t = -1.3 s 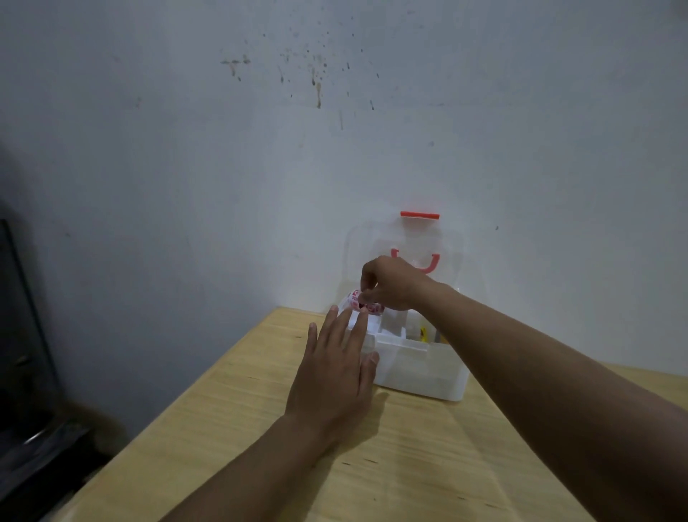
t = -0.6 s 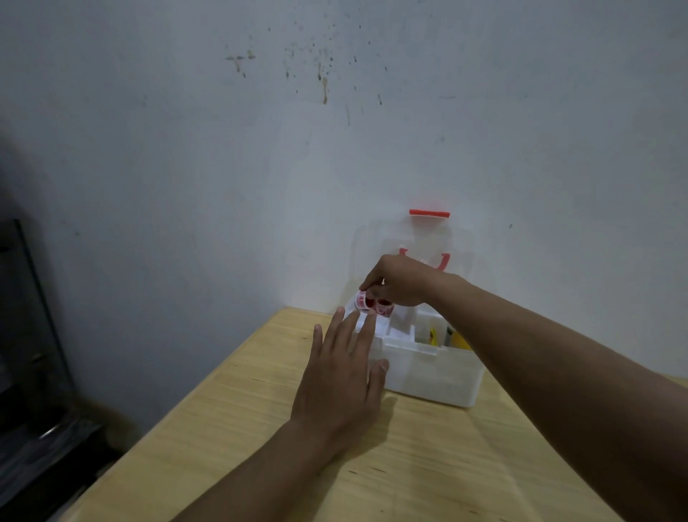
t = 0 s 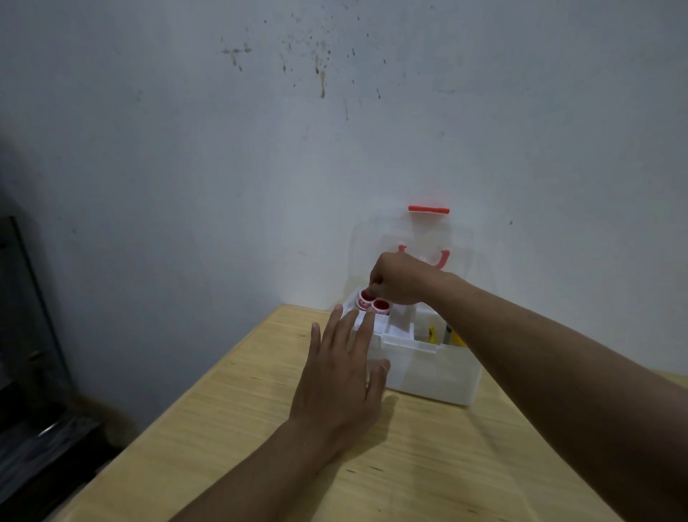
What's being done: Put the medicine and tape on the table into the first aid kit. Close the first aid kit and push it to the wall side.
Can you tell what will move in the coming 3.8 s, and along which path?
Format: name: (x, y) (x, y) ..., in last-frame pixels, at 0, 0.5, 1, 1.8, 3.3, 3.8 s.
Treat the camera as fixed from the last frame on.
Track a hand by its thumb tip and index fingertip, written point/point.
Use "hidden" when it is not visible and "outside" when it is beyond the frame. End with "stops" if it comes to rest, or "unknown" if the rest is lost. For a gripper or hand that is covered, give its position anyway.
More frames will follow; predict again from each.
white first aid kit with clear lid and red latch: (415, 352) (415, 352) (414, 341) (416, 351) (446, 352) (526, 352)
red and white tape roll: (367, 299) (381, 305) stops
left hand: (383, 355)/(371, 304) (389, 322)/(387, 295) (390, 230)/(379, 202) (383, 296)/(376, 289) (407, 355)/(398, 291) (486, 357)/(473, 292)
right hand: (365, 287)/(375, 293) (405, 248)/(404, 257) (463, 231)/(476, 214) (446, 304)/(468, 302) (482, 381)/(512, 306) (565, 382)/(591, 307)

